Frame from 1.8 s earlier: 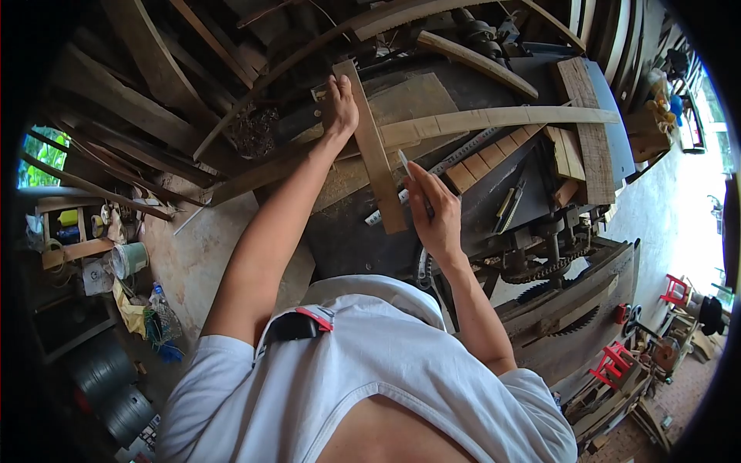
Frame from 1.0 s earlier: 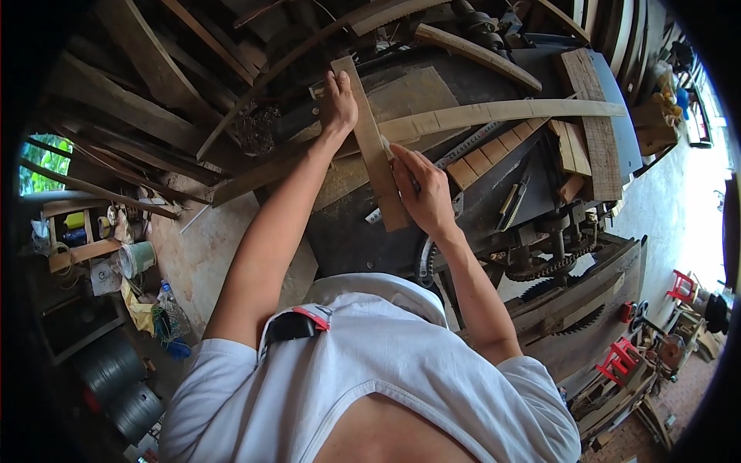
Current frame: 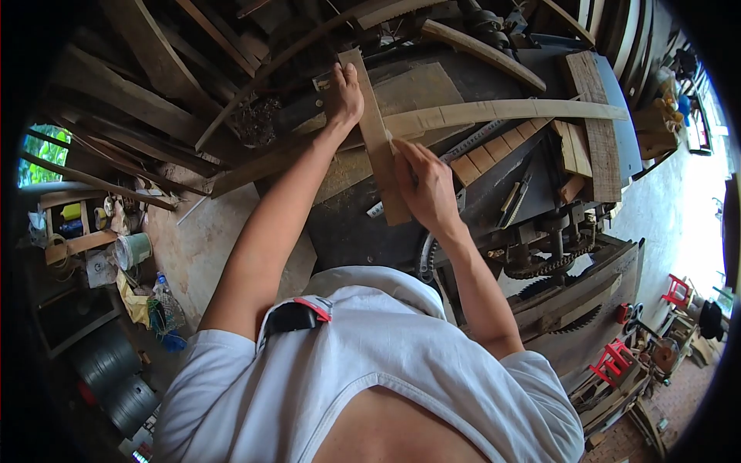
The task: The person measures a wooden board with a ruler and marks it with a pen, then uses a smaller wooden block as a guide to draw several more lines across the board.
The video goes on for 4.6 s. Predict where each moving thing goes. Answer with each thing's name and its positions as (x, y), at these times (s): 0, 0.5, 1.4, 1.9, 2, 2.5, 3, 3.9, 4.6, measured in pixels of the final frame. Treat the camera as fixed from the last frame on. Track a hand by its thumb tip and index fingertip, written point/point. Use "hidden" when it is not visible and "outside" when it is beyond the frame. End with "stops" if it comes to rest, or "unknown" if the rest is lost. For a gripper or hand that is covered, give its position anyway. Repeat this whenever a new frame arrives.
short straight wooden block: (375, 135) (370, 131) (374, 133) (371, 131) (375, 134) (372, 134) (320, 138) (368, 138) (369, 139)
white and blue pen: (395, 148) (396, 149) (387, 128) (391, 137) (406, 136) (481, 136) (508, 87) (494, 125) (404, 159)
long curved wooden board with pen lines: (417, 120) (417, 120) (417, 120) (417, 120) (417, 120) (417, 120) (397, 131) stops
left hand: (349, 61)/(337, 61) (350, 63)/(336, 63) (351, 63)/(337, 63) (349, 65)/(336, 64) (350, 62)/(338, 61) (355, 55)/(345, 53) (300, 56)/(298, 56) (351, 62)/(343, 59) (356, 62)/(342, 59)
right hand: (402, 160)/(397, 139) (404, 168)/(402, 145) (397, 153)/(393, 135) (398, 166)/(398, 141) (403, 173)/(400, 153) (467, 163)/(468, 134) (511, 124)/(501, 100) (478, 145)/(483, 113) (406, 167)/(406, 149)

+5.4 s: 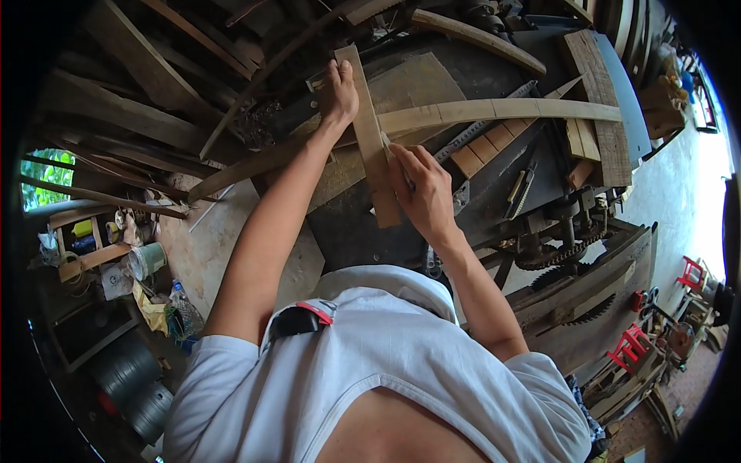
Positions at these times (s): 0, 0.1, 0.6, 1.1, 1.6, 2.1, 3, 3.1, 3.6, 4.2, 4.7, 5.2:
short straight wooden block: (369, 135) (370, 136) (370, 134) (420, 120) (422, 122) (421, 121) (426, 122) (425, 120) (465, 113) (473, 114) stops
white and blue pen: (393, 154) (389, 143) (390, 147) (484, 155) (478, 144) (467, 138) (464, 132) (462, 124) (533, 147) (527, 137) (527, 131) (527, 137)
left hand: (344, 58)/(332, 59) (345, 60)/(334, 60) (346, 58)/(331, 58) (394, 40)/(379, 40) (402, 42)/(383, 42) (406, 41)/(386, 42) (408, 41)/(387, 42) (407, 41)/(385, 41) (452, 32)/(432, 31) (467, 36)/(444, 34) (467, 37)/(440, 33) (465, 37)/(438, 34)
right hand: (396, 160)/(393, 142) (396, 157)/(392, 139) (398, 159)/(395, 144) (488, 168)/(488, 149) (482, 156)/(481, 138) (471, 144)/(469, 129) (470, 145)/(468, 129) (469, 139)/(466, 124) (538, 153)/(534, 144) (530, 146)/(530, 133) stops

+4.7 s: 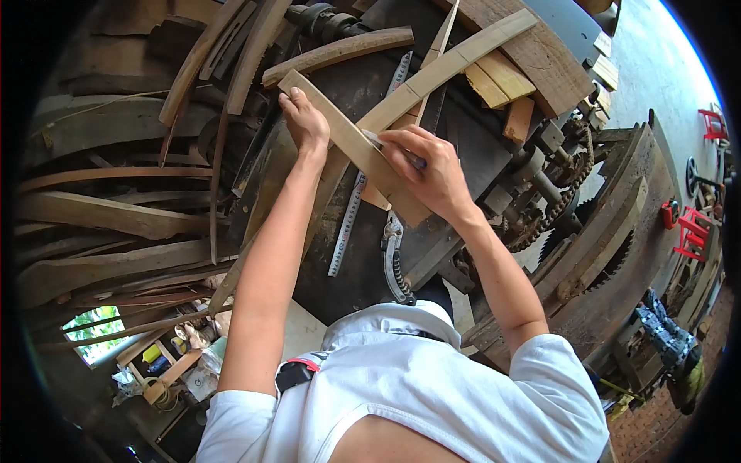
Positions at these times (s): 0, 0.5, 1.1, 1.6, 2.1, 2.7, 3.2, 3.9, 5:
short straight wooden block: (355, 145) (357, 144) (393, 115) (400, 102) (398, 104) (395, 106) (384, 106) (245, 323) (260, 349)
white and blue pen: (388, 147) (392, 153) (477, 132) (461, 111) (460, 110) (442, 103) (493, 143) (271, 195) hidden
long curved wooden board with pen lines: (337, 162) (337, 162) (337, 162) (337, 162) (337, 162) (337, 162) (337, 162) (280, 220) (303, 204)
left hand: (292, 85)/(282, 91) (292, 85)/(282, 91) (314, 55)/(317, 61) (344, 32)/(329, 41) unknown
right hand: (396, 152)/(387, 137) (396, 156)/(389, 143) (479, 130)/(470, 122) (465, 113)/(458, 102) (464, 113)/(455, 101) (447, 111)/(440, 95) (485, 145)/(476, 128) (300, 215)/(269, 206) (325, 164)/(318, 160)

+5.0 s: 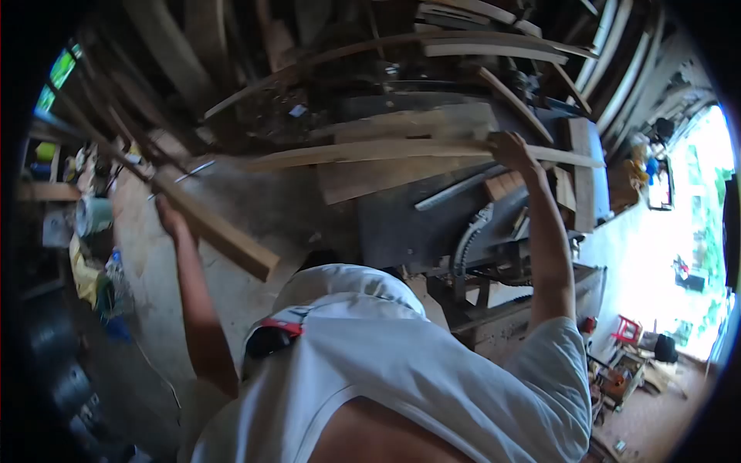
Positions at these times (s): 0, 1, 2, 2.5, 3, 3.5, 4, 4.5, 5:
short straight wooden block: (215, 229) (223, 218) (288, 167) (325, 156) (330, 154) stops
white and blue pen: hidden (513, 131) (481, 127) (508, 137) (433, 181) (377, 187) (369, 184) (366, 178) (363, 163)
long curved wooden board with pen lines: (411, 148) (438, 142) (453, 145) (446, 149) stops
left hand: (156, 197)/(166, 190) (164, 173)/(178, 167) (290, 88)/(291, 81) (316, 78)/(311, 74) (325, 85)/(310, 81) (337, 82)/(317, 78) (327, 83)/(312, 79) stops
right hand: (497, 149)/(487, 142) (517, 152)/(507, 136) (485, 151)/(478, 136) (497, 162)/(495, 133) (426, 200)/(426, 178) (370, 203)/(371, 181) (368, 194)/(372, 171) (366, 189)/(370, 168) (361, 180)/(364, 161)

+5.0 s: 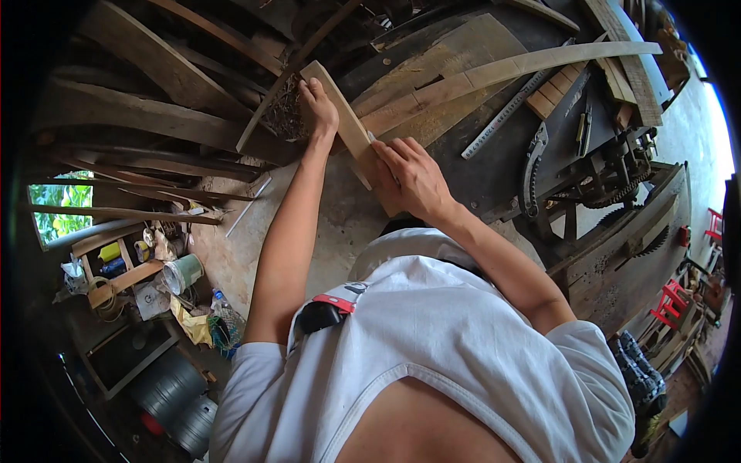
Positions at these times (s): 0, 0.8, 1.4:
white and blue pen: (375, 142) (363, 130) (366, 135)

